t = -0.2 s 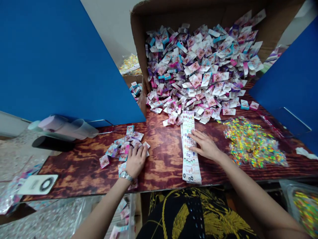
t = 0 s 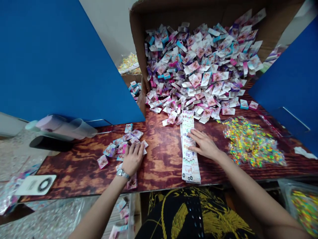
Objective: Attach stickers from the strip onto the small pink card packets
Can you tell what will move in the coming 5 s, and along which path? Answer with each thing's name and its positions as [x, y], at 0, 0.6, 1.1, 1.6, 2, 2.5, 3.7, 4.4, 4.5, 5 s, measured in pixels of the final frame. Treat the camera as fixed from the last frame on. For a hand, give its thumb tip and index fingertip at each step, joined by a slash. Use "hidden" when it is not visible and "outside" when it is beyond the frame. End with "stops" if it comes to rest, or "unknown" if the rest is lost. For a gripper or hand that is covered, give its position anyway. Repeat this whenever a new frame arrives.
small pink printed carton: hidden hidden hidden hidden hidden hidden [172, 117] [176, 130] [176, 132] [179, 135]
white printed sticker strip: [189, 147] [190, 148] [182, 153] [185, 144] [188, 145] [186, 146] [188, 138] [185, 128] [185, 129] [185, 135]
small clear bag of colorful pieces: hidden hidden hidden hidden hidden [228, 158] [189, 141] [186, 130] [185, 131] [185, 135]
left hand: [143, 154]/[145, 143] [197, 171]/[200, 166] [184, 142]/[185, 138] [187, 144]/[189, 142] [189, 143]/[192, 140] [191, 146]/[190, 142] [183, 133]/[184, 131] [175, 137]/[176, 125] [175, 138]/[177, 126] [177, 141]/[181, 129]
right hand: [190, 147]/[188, 134] [189, 142]/[186, 134] [193, 170]/[184, 168] [192, 149]/[185, 142] [193, 147]/[191, 142] [229, 159]/[226, 150] [194, 140]/[192, 139] [188, 128]/[188, 127] [188, 129]/[187, 128] [190, 132]/[188, 133]

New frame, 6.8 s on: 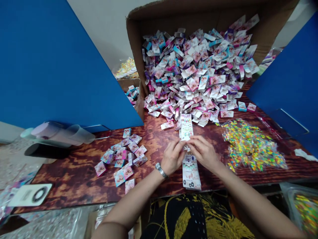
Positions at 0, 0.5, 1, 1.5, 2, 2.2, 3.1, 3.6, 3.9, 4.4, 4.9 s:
small pink printed carton: [185, 143] [183, 146] [183, 145] [181, 147] [158, 150] [151, 150] stops
white printed sticker strip: [189, 155] [189, 155] [189, 155] [189, 155] [189, 155] [188, 153] [188, 149] [189, 154] [185, 146] [183, 140] [175, 148]
left hand: [183, 151]/[186, 141] [182, 151]/[184, 140] [181, 151]/[181, 136] [181, 153]/[181, 138] [167, 152]/[165, 142] [186, 163]/[186, 161] [188, 153]/[188, 157] [181, 146]/[185, 148] [185, 154]/[182, 139] [182, 144]/[184, 141] [174, 146]/[183, 152]
right hand: [192, 145]/[188, 143] [187, 145]/[184, 142] [187, 150]/[181, 141] [185, 154]/[182, 143] [190, 153]/[186, 142] [191, 150]/[187, 147] [197, 143]/[193, 139] [191, 149]/[187, 140] [201, 138]/[195, 134] [186, 154]/[182, 140] [190, 162]/[184, 158]

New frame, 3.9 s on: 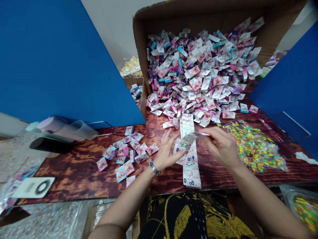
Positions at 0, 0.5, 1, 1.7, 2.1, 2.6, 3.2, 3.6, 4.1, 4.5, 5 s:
small pink printed carton: hidden hidden hidden hidden hidden hidden hidden [181, 122] [177, 117] [179, 131] [183, 139]
white printed sticker strip: [186, 143] [184, 138] [176, 146] [183, 147] [185, 147] [189, 147] [189, 143] [186, 144] [192, 139] [192, 132] [188, 144]
small clear bag of colorful pieces: hidden hidden hidden hidden hidden [221, 125] [191, 144] [188, 146] [192, 141] [194, 133] [189, 146]
left hand: [187, 153]/[183, 137] [183, 142]/[186, 139] [175, 144]/[184, 150] [186, 149]/[187, 148] [184, 147]/[186, 144] [190, 149]/[191, 150] [189, 143]/[189, 141] [190, 146]/[188, 142] [181, 129]/[181, 117] [182, 137]/[185, 131] [183, 136]/[183, 141]
right hand: [203, 137]/[197, 133] [188, 152]/[184, 138] [191, 159]/[185, 156] [194, 149]/[189, 145] [192, 154]/[185, 151] [215, 130]/[213, 127] [198, 143]/[194, 140] [192, 144]/[188, 140] [196, 142]/[194, 140] [198, 134]/[198, 132] [191, 144]/[189, 144]

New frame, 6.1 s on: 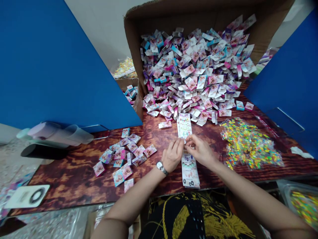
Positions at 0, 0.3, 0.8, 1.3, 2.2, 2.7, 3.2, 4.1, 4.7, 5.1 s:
small pink printed carton: [183, 141] [185, 140] [186, 142] [186, 142] [182, 145] [179, 147] [169, 150] [155, 154] stops
white printed sticker strip: [188, 155] [188, 155] [188, 155] [188, 155] [188, 155] [188, 155] [188, 155] [178, 157] [180, 149] [185, 149]
left hand: [181, 149]/[185, 140] [182, 150]/[186, 141] [184, 153]/[188, 146] [184, 152]/[186, 143] [181, 151]/[182, 137] [179, 151]/[178, 136] [161, 152]/[159, 140] [180, 144]/[185, 145] [185, 149]/[185, 147] [185, 148]/[189, 146]
right hand: [187, 146]/[186, 143] [188, 144]/[184, 139] [187, 146]/[185, 140] [188, 145]/[186, 139] [186, 150]/[185, 142] [182, 151]/[181, 143] [188, 151]/[185, 139] [192, 171]/[185, 171] [189, 155]/[182, 150] [190, 151]/[187, 147]

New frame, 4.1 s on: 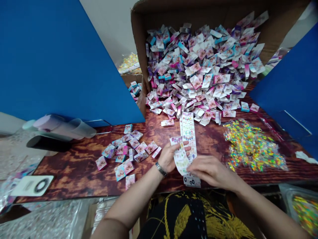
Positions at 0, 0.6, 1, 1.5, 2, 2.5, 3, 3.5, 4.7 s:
small pink printed carton: [167, 122] [167, 122] [167, 122] [167, 122] [167, 122] [167, 122] [167, 122] [167, 122] [170, 131]
white printed sticker strip: [180, 155] [182, 148] [187, 148] [185, 148] [185, 148] [184, 147] [185, 144] [194, 141] [193, 136]
small clear bag of colorful pieces: hidden hidden hidden [229, 132] [207, 143] [202, 145] [191, 147] [194, 142] [191, 137]
left hand: [183, 142]/[188, 144] [188, 148]/[188, 146] [188, 146]/[192, 145] [189, 148]/[190, 148] [189, 148]/[188, 148] [187, 149]/[187, 146] [187, 144]/[186, 142] [197, 148]/[194, 136] [168, 137]/[170, 130]
right hand: [195, 170]/[188, 170] [192, 154]/[185, 149] [193, 150]/[190, 146] [222, 135]/[225, 128] [211, 143]/[208, 136] [216, 139]/[209, 132] [195, 143]/[193, 140] [196, 142]/[195, 138] [193, 139]/[193, 135]

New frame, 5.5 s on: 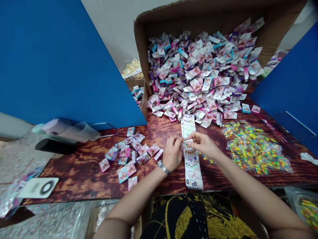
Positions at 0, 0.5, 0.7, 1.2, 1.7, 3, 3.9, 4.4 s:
small pink printed carton: [180, 141] [183, 143] [185, 142] [186, 142] [189, 142] [188, 146] [160, 147] [162, 153]
white printed sticker strip: [191, 155] [191, 155] [191, 155] [191, 155] [191, 155] [191, 155] [191, 155] [183, 155]
left hand: [179, 149]/[184, 138] [182, 150]/[186, 140] [184, 149]/[186, 141] [185, 153]/[190, 145] [186, 152]/[189, 143] [186, 150]/[186, 138] [164, 150]/[161, 140] [186, 145]/[187, 143]
right hand: [187, 144]/[187, 142] [190, 145]/[189, 145] [190, 146]/[187, 143] [192, 147]/[185, 141] [194, 148]/[191, 147] [192, 150]/[192, 138] [191, 149]/[188, 139] [196, 167]/[188, 167]

